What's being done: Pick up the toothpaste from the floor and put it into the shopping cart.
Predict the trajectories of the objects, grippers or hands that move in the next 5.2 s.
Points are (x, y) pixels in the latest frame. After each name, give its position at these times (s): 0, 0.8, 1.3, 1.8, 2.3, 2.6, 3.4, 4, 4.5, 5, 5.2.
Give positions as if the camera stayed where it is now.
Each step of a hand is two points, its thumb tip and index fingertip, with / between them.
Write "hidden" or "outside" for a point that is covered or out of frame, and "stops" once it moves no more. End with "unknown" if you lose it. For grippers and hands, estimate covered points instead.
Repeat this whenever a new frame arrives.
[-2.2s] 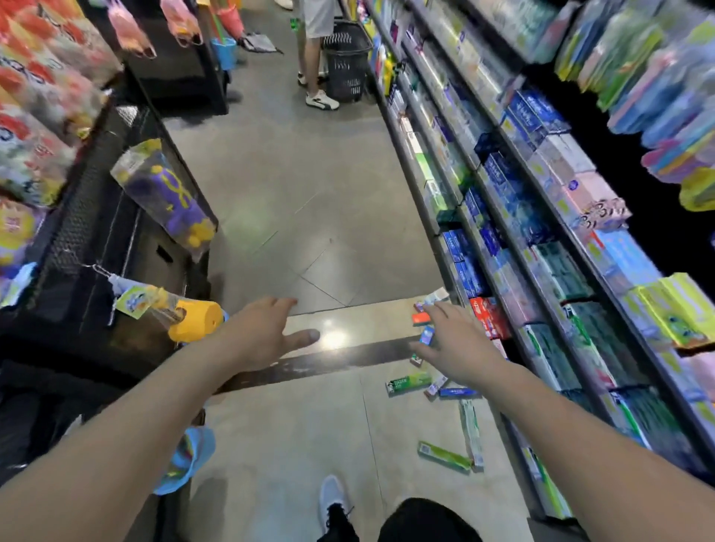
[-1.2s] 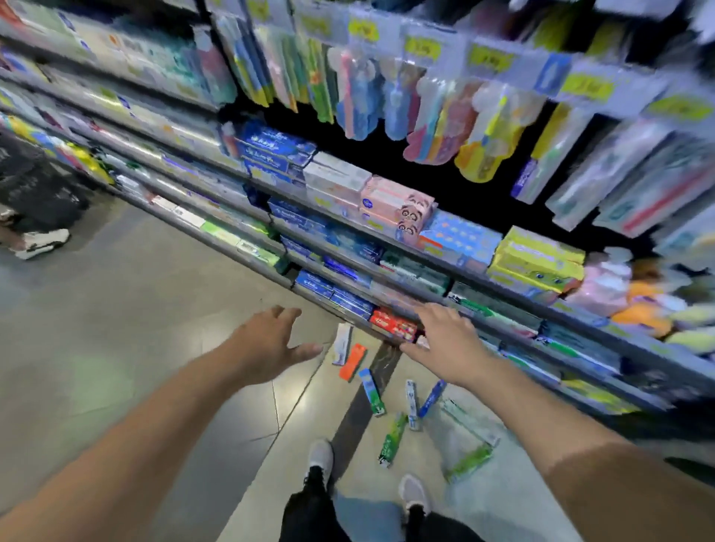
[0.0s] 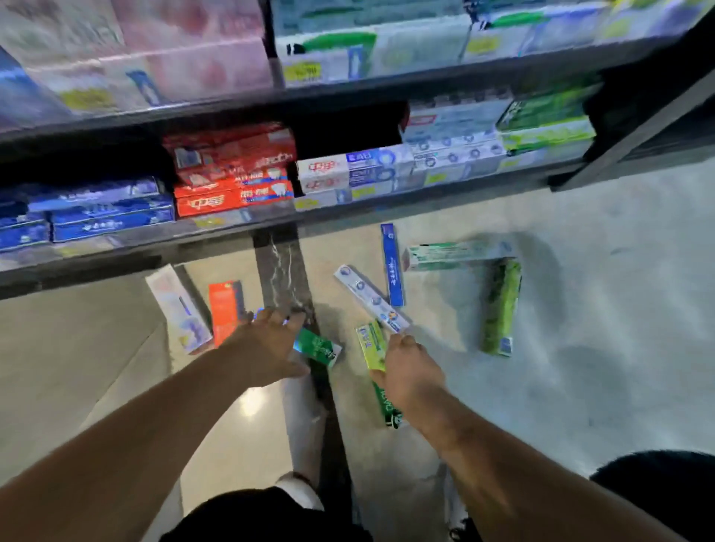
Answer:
green and yellow toothpaste box: (378, 369) (375, 333) (408, 304) (461, 278) hidden hidden hidden hidden hidden hidden hidden
blue and green toothpaste box: (306, 343) (306, 341) (300, 333) (246, 288) hidden hidden hidden hidden hidden hidden hidden
left hand: (310, 368)/(301, 310) (307, 359)/(308, 305) (296, 339)/(313, 310) (255, 289)/(270, 271) unknown
right hand: (368, 369)/(396, 335) (367, 346)/(370, 323) (402, 315)/(406, 290) (457, 305)/(454, 260) unknown

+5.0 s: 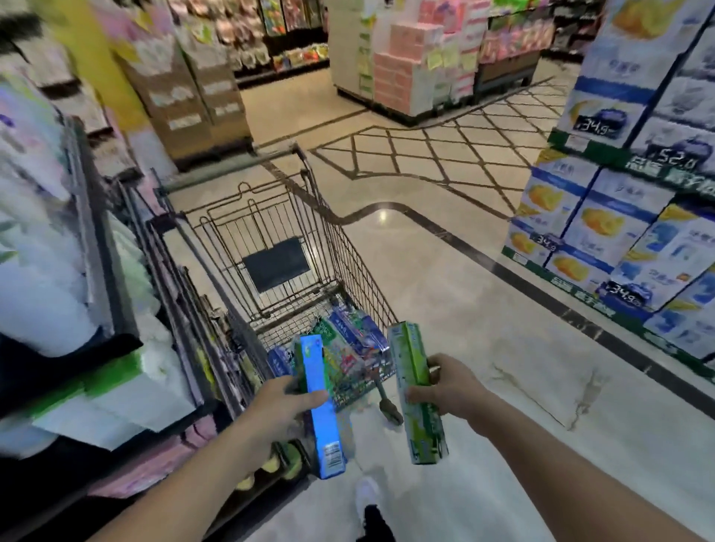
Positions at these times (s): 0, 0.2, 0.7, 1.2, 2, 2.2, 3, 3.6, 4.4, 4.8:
green and yellow toothpaste box: (417, 393) (388, 332) (357, 291) (358, 313) (351, 280) (369, 302) (369, 302) hidden hidden hidden
blue and green toothpaste box: (320, 406) (310, 362) (311, 340) (343, 352) (370, 330) (372, 337) (369, 335) (369, 335) hidden hidden
left hand: (328, 395)/(324, 389) (312, 349)/(311, 348) (310, 321)/(306, 322) (340, 329)/(334, 336) (357, 313)/(349, 315) (362, 315)/(344, 313) (274, 260)/(237, 271) (274, 361)/(221, 374) unknown
right hand: (401, 395)/(419, 371) (381, 341)/(393, 325) (361, 305)/(363, 299) (365, 313)/(367, 318) (356, 290)/(351, 290) (352, 285)/(352, 280) (316, 253)/(305, 228) (290, 324)/(264, 290) unknown

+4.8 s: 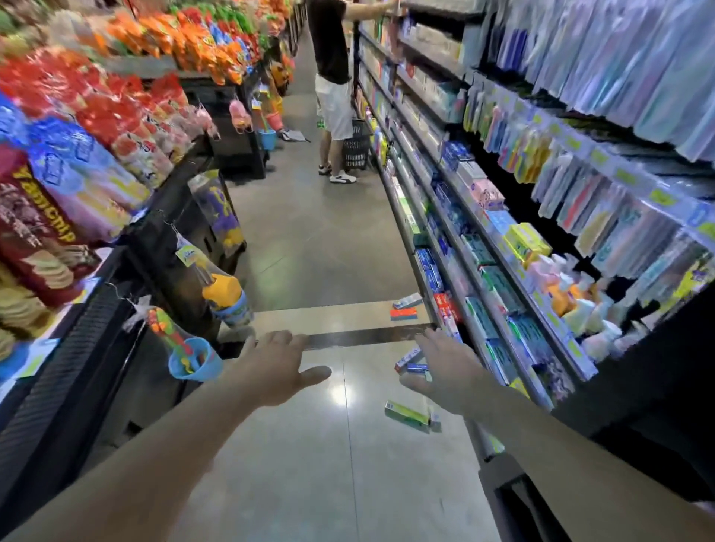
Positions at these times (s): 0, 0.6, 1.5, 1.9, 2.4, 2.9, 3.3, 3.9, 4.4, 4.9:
orange-red toothpaste box: (403, 314) (403, 314) (403, 314) (403, 314) (403, 314) (403, 314) (403, 314) (404, 317) (404, 315) (403, 291)
white toothpaste box: (407, 301) (407, 301) (407, 301) (407, 301) (407, 301) (407, 301) (407, 301) (407, 301) (407, 304) (403, 276)
left hand: (327, 368)/(305, 342) (279, 248)/(264, 245) (350, 164)/(345, 162) (382, 146)/(385, 159) (399, 164)/(406, 184) (401, 248)/(407, 247) (399, 286)/(405, 284) (399, 286)/(406, 286) (408, 309)/(416, 296) (398, 273)/(404, 278)
right hand: (400, 374)/(419, 336) (322, 247)/(348, 242) (377, 182)/(394, 177) (399, 168)/(423, 181) (413, 193)/(432, 208) (409, 266)/(418, 274) (407, 305)/(411, 313) (404, 310)/(413, 319) (406, 311)/(410, 314) (403, 287)/(408, 289)

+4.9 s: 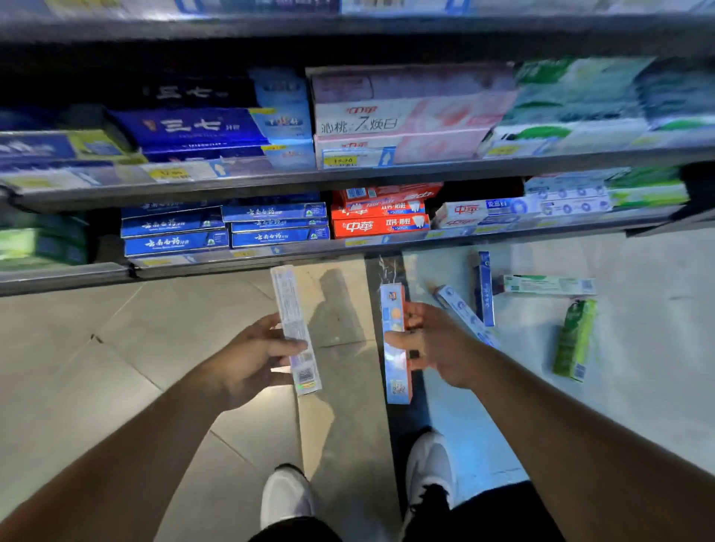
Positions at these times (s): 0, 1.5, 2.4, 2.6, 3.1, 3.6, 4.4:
orange-red toothpaste box: (395, 343) hidden hidden hidden hidden hidden outside
white toothpaste box: (295, 330) hidden hidden hidden hidden hidden outside

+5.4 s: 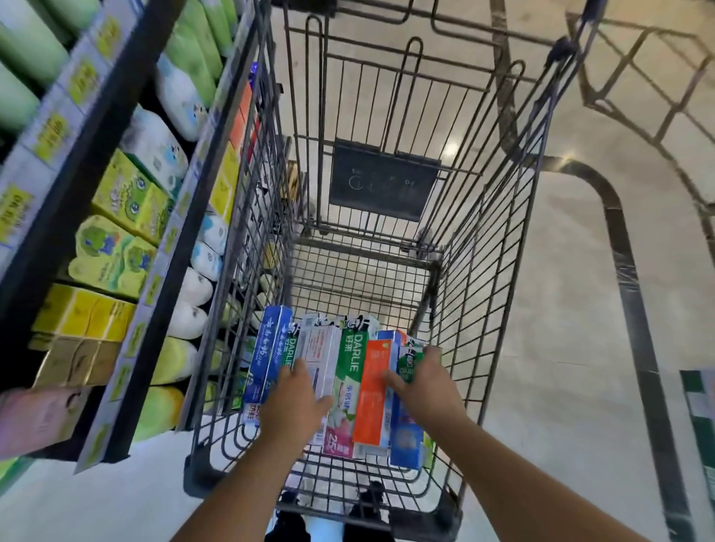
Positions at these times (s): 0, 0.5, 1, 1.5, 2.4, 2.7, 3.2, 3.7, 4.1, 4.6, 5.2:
left hand: (336, 391)/(296, 351) (320, 384)/(280, 352) (207, 471)/(150, 372) unknown
right hand: (380, 370)/(415, 362) (383, 371)/(416, 347) (351, 431)/(391, 315) unknown

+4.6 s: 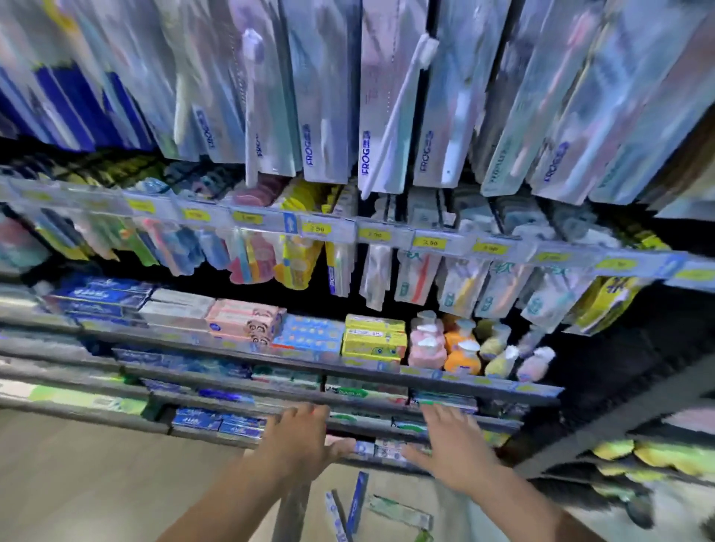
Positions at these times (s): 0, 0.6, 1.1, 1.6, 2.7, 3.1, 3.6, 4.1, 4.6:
pale blue toothpaste box with red logo: (337, 516) (337, 516) (337, 516) (335, 520) (327, 511) (386, 488) outside outside outside
green Darlie toothpaste box: (423, 536) (423, 536) (423, 536) outside (418, 537) outside outside outside outside
left hand: (359, 439)/(327, 406) (362, 470)/(336, 444) (348, 518)/(330, 509) (342, 517)/(329, 523) (336, 516)/(338, 498) (402, 510)/(407, 477) outside outside outside
right hand: (402, 439)/(421, 399) (424, 489)/(449, 469) (413, 539)/(432, 538) outside (408, 536)/(416, 525) outside outside outside outside

